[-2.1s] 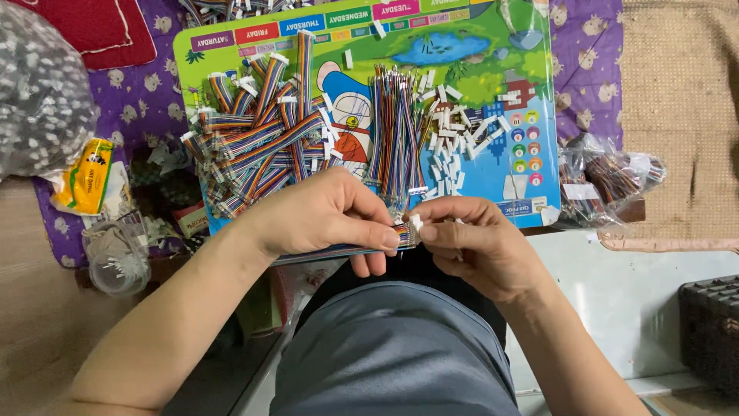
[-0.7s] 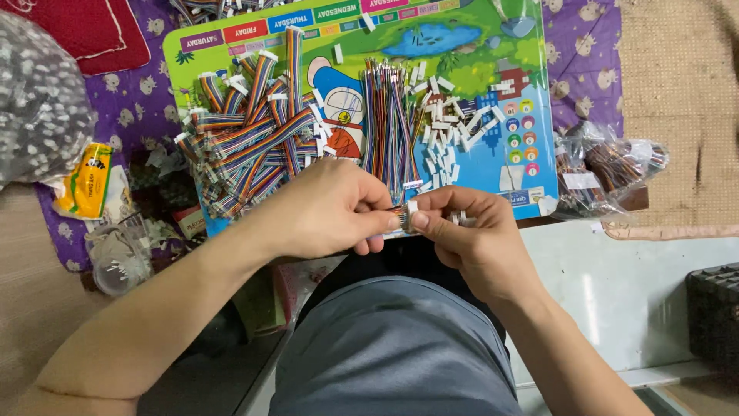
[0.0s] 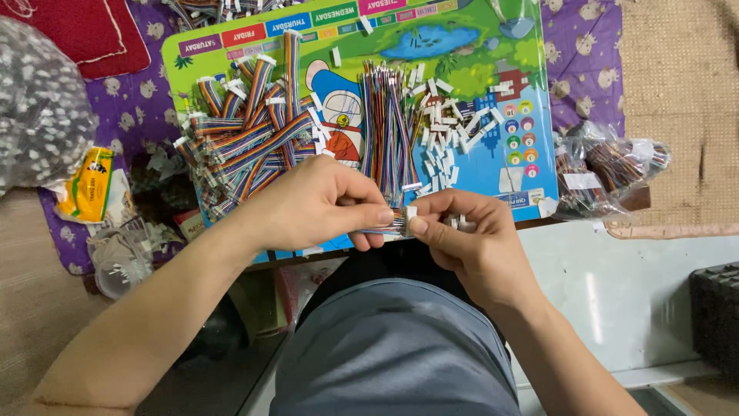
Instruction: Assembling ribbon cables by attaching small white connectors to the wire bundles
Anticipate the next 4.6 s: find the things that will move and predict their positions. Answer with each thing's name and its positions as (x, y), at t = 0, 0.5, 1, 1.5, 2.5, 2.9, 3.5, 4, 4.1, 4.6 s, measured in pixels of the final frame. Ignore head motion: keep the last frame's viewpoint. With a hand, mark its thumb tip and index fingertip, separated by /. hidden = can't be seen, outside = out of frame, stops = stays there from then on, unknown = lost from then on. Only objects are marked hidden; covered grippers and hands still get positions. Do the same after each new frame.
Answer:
rainbow ribbon cable: (375, 228) (386, 231) (387, 234) (390, 231) (396, 217) (381, 204) (381, 209) (414, 206) stops
small white connector: (411, 215) (410, 217) (412, 215) (410, 214) (413, 210) (419, 204) (430, 195) (420, 203) (424, 204) (419, 199)
left hand: (383, 217)/(387, 235) (385, 220)/(387, 237) (391, 215)/(398, 232) (393, 213)/(397, 230) (389, 211)/(386, 231) (393, 213)/(395, 225) (408, 223)/(397, 207) (409, 215)/(408, 198) (409, 212)/(404, 202) (409, 213)/(396, 219)
right hand: (413, 224)/(413, 215) (411, 227)/(410, 221) (411, 225)/(413, 220) (409, 223)/(411, 216) (409, 218)/(411, 215) (415, 212)/(416, 208) (433, 203)/(432, 204) (421, 210)/(426, 209) (426, 211)/(428, 209) (421, 206)/(422, 205)

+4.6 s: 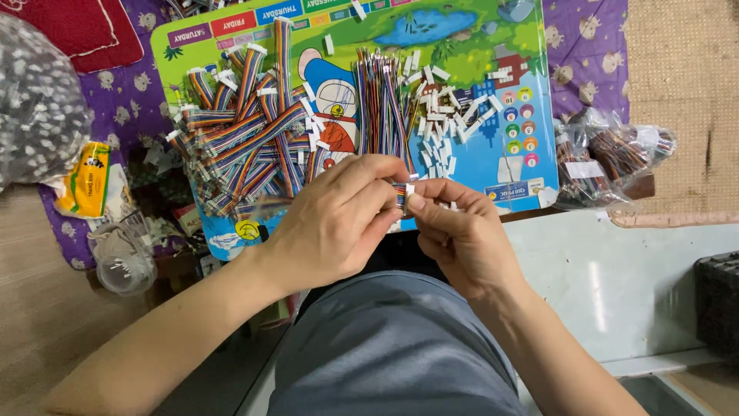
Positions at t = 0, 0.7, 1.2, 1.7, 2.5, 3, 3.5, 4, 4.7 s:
rainbow ribbon cable: (398, 199) (301, 205) (296, 183) stops
rainbow ribbon cable: hidden hidden (405, 154) (402, 114) (381, 237) (386, 253) (384, 237) (403, 196) (412, 227)
small white connector: (410, 192) (321, 143) stops
handful of white connectors: (449, 207) hidden hidden hidden hidden hidden hidden (457, 221) (449, 221)
left hand: (399, 207)/(385, 212) (330, 150)/(326, 135) (411, 164)/(415, 173) (426, 195)/(421, 210) (419, 208)/(409, 220) (425, 231)/(430, 234) (429, 210)/(425, 224) (409, 211)/(412, 222) (414, 241)/(414, 248)
right hand: (413, 199)/(415, 198) (393, 178)/(418, 168) (408, 190)/(406, 201) (411, 206)/(407, 218) (440, 169)/(442, 220) (437, 173)/(438, 219) (430, 172)/(416, 192) (446, 206)/(427, 183) (424, 227)/(414, 202)

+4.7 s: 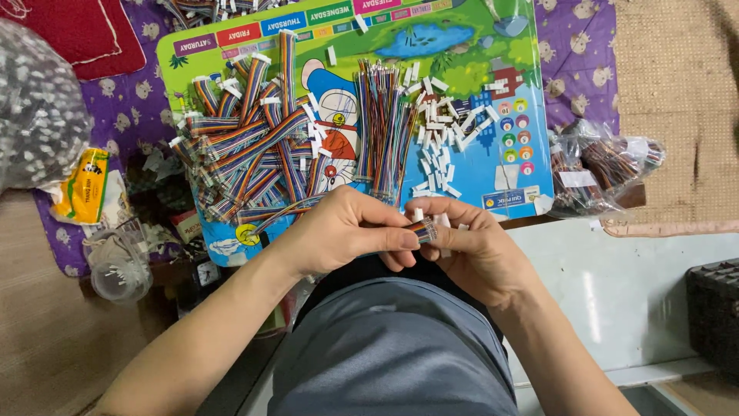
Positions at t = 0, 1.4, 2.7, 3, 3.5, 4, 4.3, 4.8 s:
rainbow ribbon cable: (416, 231) (344, 250) (401, 230) (376, 226) (395, 235) (397, 236) (380, 216) (374, 211)
small white connector: (418, 215) (426, 231) (413, 225) (425, 214) (428, 216) (414, 225) (421, 215) (408, 208)
handful of white connectors: (450, 226) (456, 232) (454, 232) (464, 223) (465, 221) (452, 234) (458, 224) (443, 217)
left hand: (418, 244)/(418, 251) (401, 250)/(408, 253) (396, 233)/(407, 240) (398, 225)/(409, 236) (410, 219)/(419, 230) (395, 225)/(407, 236) (399, 225)/(404, 229) (387, 219)/(389, 229)
right hand: (427, 232)/(417, 208) (431, 243)/(422, 228) (409, 237)/(413, 230) (426, 226)/(428, 215) (431, 230)/(429, 218) (411, 234)/(414, 227) (416, 223)/(420, 217) (411, 219)/(410, 213)

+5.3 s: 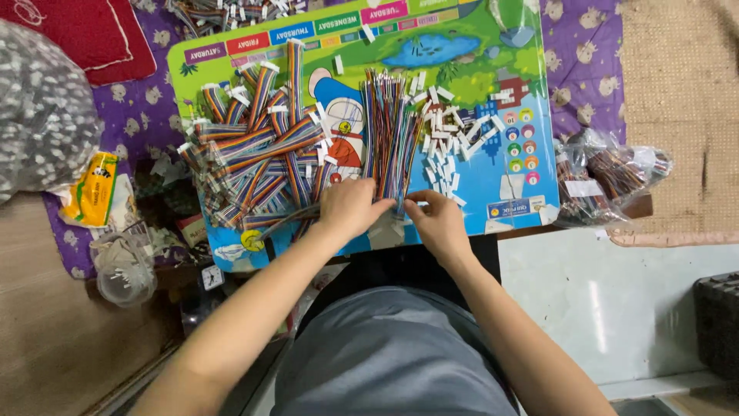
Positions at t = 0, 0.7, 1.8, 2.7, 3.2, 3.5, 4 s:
rainbow ribbon cable: hidden (391, 132) (381, 142) (392, 254) (396, 262) stops
left hand: (388, 201)/(371, 202) (411, 184)/(422, 188) (407, 172)/(413, 185) (433, 222)/(423, 240) (437, 231)/(410, 254) (434, 227)/(405, 250) (430, 230)/(434, 238)
right hand: (404, 203)/(404, 199) (407, 205)/(408, 219) (408, 233)/(415, 246) (449, 197)/(421, 201) (438, 193)/(438, 207) (448, 193)/(426, 204) (439, 186)/(458, 242)

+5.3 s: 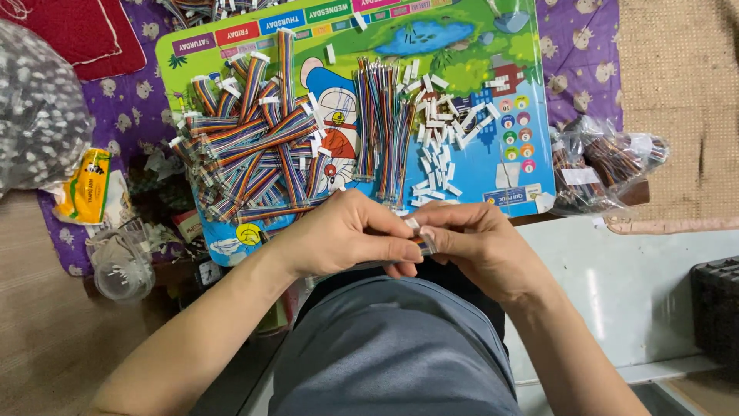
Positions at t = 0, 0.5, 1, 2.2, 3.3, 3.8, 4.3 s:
rainbow ribbon cable: (369, 265) (339, 255) (340, 245) (336, 245) (396, 227) (389, 238) (405, 235)
small white connector: (412, 224) (428, 226) (426, 219) (422, 229) (414, 221) stops
left hand: (419, 255)/(422, 257) (407, 253)/(410, 257) (401, 244)/(411, 246) (401, 250)/(403, 255) (388, 224)/(399, 235) (394, 223)/(400, 241) (397, 226)/(409, 241)
right hand: (417, 235)/(407, 223) (431, 234)/(421, 218) (434, 230)/(416, 215) (425, 239)/(414, 222) (409, 229)/(408, 219) (402, 231)/(405, 222) (408, 228)/(408, 223)

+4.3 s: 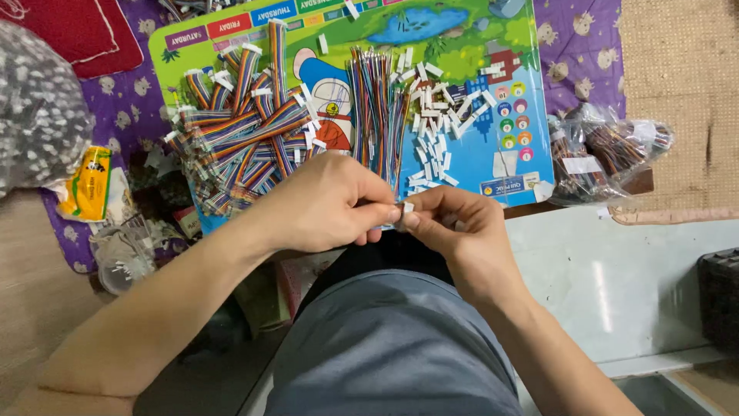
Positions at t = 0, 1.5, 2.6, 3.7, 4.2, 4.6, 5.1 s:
rainbow ribbon cable: (390, 220) (360, 201) (234, 137) stops
rainbow ribbon cable: hidden hidden (399, 138) (382, 216) (380, 234) (359, 230) (356, 231)
small white connector: (408, 209) (395, 196) (277, 104) stops
left hand: (387, 212)/(399, 228) (383, 218)/(379, 235) (396, 172)/(392, 170) (427, 163)/(427, 174) (419, 197)/(425, 195) (427, 191)/(422, 194) (416, 187)/(419, 199)
right hand: (399, 216)/(399, 211) (393, 207)/(390, 201) (402, 181)/(398, 187) (448, 166)/(425, 179) (423, 169)/(406, 171) (431, 157)/(423, 156) (423, 157)/(409, 181)

